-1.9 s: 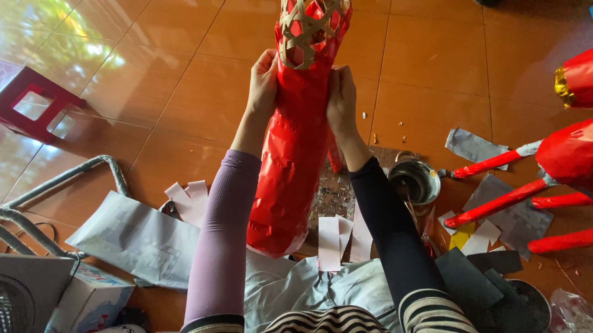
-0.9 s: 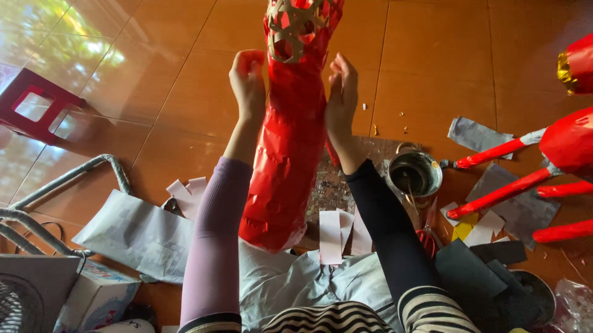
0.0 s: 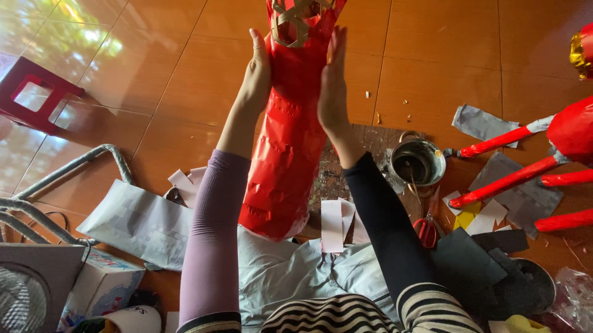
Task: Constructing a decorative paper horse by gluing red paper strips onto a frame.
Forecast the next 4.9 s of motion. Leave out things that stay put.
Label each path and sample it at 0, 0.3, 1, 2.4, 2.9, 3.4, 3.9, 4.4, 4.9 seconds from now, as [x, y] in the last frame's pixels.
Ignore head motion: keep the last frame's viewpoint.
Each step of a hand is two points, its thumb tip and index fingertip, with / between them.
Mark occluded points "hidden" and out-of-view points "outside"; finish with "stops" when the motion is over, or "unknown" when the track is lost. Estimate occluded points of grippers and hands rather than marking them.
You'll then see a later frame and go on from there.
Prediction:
red paper strip with white back: [332, 226] [332, 226] [346, 229] [341, 250] [340, 247] [345, 250] [345, 246] stops
thin wooden glue brush: [414, 188] [414, 188] [414, 188] [432, 194] [417, 194] [346, 236] [348, 262] [366, 265] [346, 227]
left hand: [254, 33]/[289, 29] [254, 40]/[293, 43] [338, 264]/[345, 267] [336, 256]/[338, 254] [336, 251]/[340, 250] [336, 254]/[343, 253] [334, 251]/[338, 249] [334, 248]/[343, 247] [335, 249]/[344, 250]
right hand: [332, 60]/[339, 30] [343, 75]/[336, 50] [341, 251]/[346, 246] [431, 213]/[432, 209] [425, 235]/[418, 230] [368, 266]/[361, 253] [369, 299]/[366, 286] [385, 302]/[384, 299] [358, 253]/[353, 239]

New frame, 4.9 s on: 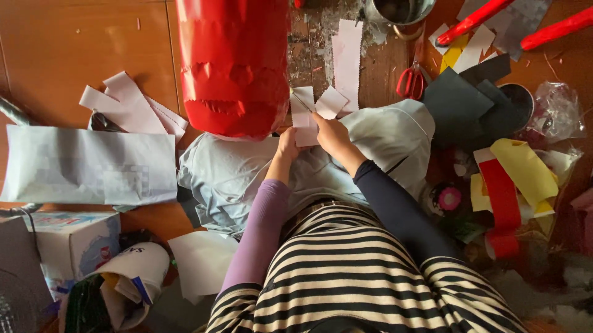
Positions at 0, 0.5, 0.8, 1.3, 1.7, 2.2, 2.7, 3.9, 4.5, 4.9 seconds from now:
red paper strip with white back: [304, 116] [305, 116] [305, 117] [303, 116] [304, 110] [299, 109] [296, 115] [315, 141] [361, 159] [334, 138]
thin wooden glue brush: [305, 104] [327, 113] [311, 112] [305, 105] [335, 150] [401, 57] [447, 36] stops
left hand: [297, 125]/[306, 123] [297, 126]/[306, 125] [297, 126]/[305, 125] [295, 126]/[305, 123] [294, 120]/[305, 118] [287, 116]/[301, 115] [290, 121]/[300, 117] [286, 134]/[295, 132] [258, 139]/[261, 136] [299, 112]/[297, 111]
right hand: [323, 126]/[315, 112] [345, 135]/[336, 121] [334, 135]/[324, 119] [326, 127]/[317, 112] [355, 164]/[349, 159] [408, 95]/[409, 87] [355, 117]/[357, 119] [329, 166]/[326, 165] [359, 162]/[360, 160] [363, 156]/[362, 152]

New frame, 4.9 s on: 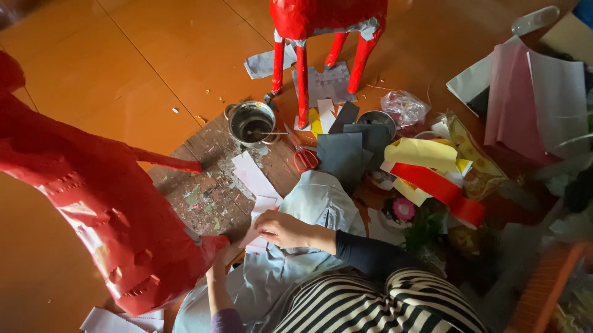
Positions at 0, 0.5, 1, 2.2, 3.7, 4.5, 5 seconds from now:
red paper strip with white back: [254, 236] [254, 236] [255, 235] [194, 227] [41, 125] [18, 121] [10, 122]
left hand: [228, 235]/[232, 234] [229, 238]/[231, 237] [239, 235]/[238, 236] [162, 260]/[161, 256] outside/[1, 130] outside outside
right hand: [262, 237]/[260, 234] [263, 238]/[262, 235] [262, 238]/[259, 235] [222, 200]/[221, 196] [72, 98]/[64, 106] [44, 82]/[51, 89] [62, 77]/[55, 79]

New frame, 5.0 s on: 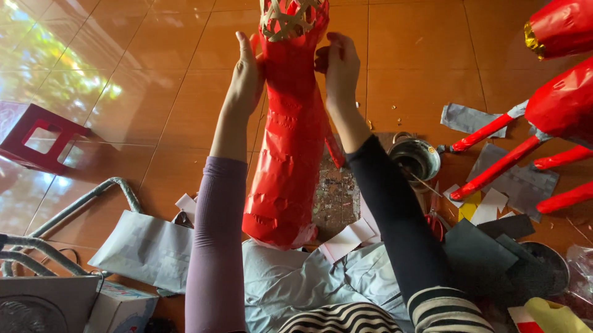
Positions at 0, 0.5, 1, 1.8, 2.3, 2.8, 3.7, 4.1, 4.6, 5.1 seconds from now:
red paper strip with white back: hidden hidden hidden [359, 237] [333, 246] [328, 250] [330, 250] [322, 258] [321, 252] [329, 253]
short paper strip with white back: hidden hidden hidden hidden [347, 252] [355, 234] [403, 216] stops
thin wooden glue brush: [425, 184] [425, 184] [425, 184] [425, 184] [425, 184] [425, 184] [425, 184] [438, 205] [408, 195] [354, 244]
left hand: [239, 35]/[267, 30] [245, 40]/[277, 36] [223, 58]/[252, 59] [320, 259]/[328, 263] [335, 254]/[334, 255] [333, 260]/[338, 258] [330, 272]/[335, 265] [324, 261]/[329, 261] [320, 255]/[326, 253] [326, 256]/[333, 256]
right hand: [334, 41]/[326, 37] [302, 52]/[313, 26] [349, 70]/[342, 57] [338, 250]/[343, 251] [336, 272]/[340, 277] [364, 236]/[364, 230] [341, 240]/[341, 229] [402, 202]/[403, 198] [406, 205]/[406, 204] [370, 266]/[368, 262]

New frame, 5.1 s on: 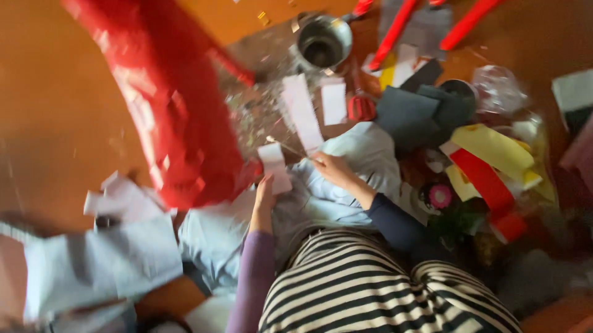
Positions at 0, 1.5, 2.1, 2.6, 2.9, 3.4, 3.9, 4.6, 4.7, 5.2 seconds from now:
red paper strip with white back: [274, 167] [277, 161] [277, 162] [278, 162] [279, 163] [267, 147] [266, 136] [270, 146] [269, 151] [284, 153]
thin wooden glue brush: [291, 150] [297, 170] [282, 147] [273, 149] [285, 154] [284, 140] [295, 160] [320, 79] stops
left hand: [273, 172]/[279, 168] [273, 170]/[280, 165] [272, 169]/[279, 165] [273, 170]/[280, 166] [274, 171]/[280, 167] [257, 150]/[267, 143] [255, 139]/[267, 129] [257, 150]/[270, 148] [259, 148]/[274, 148] [247, 179]/[240, 171]
right hand: [314, 161]/[312, 158] [327, 182]/[319, 175] [307, 165]/[297, 154] [300, 167]/[290, 156] [310, 169]/[304, 158] [316, 162]/[310, 152] [319, 179]/[314, 170] [284, 153]/[273, 140] [277, 157]/[271, 154] [285, 121]/[283, 115]

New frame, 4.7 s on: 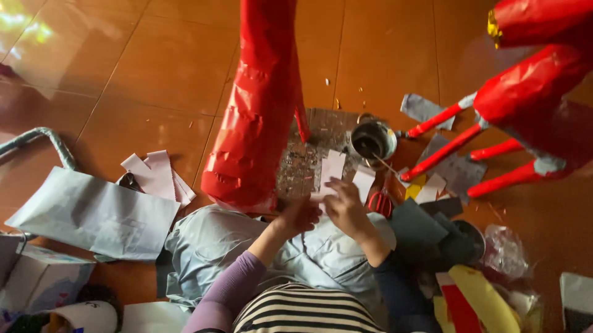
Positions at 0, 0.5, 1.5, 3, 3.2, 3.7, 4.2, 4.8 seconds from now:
red paper strip with white back: [320, 199] [354, 193] outside outside outside outside hidden hidden
long red paper strip with white back: [332, 169] [332, 169] [332, 169] [332, 169] [332, 169] [332, 169] [335, 179] [317, 197]
left hand: [309, 194]/[321, 201] [303, 205]/[302, 196] outside outside outside outside [179, 214]/[189, 219] [305, 220]/[312, 227]
right hand: [328, 204]/[325, 199] [369, 170]/[370, 166] [310, 0]/[303, 1] [302, 9]/outside outside [328, 3]/outside [326, 208]/[332, 195] [314, 229]/[313, 224]

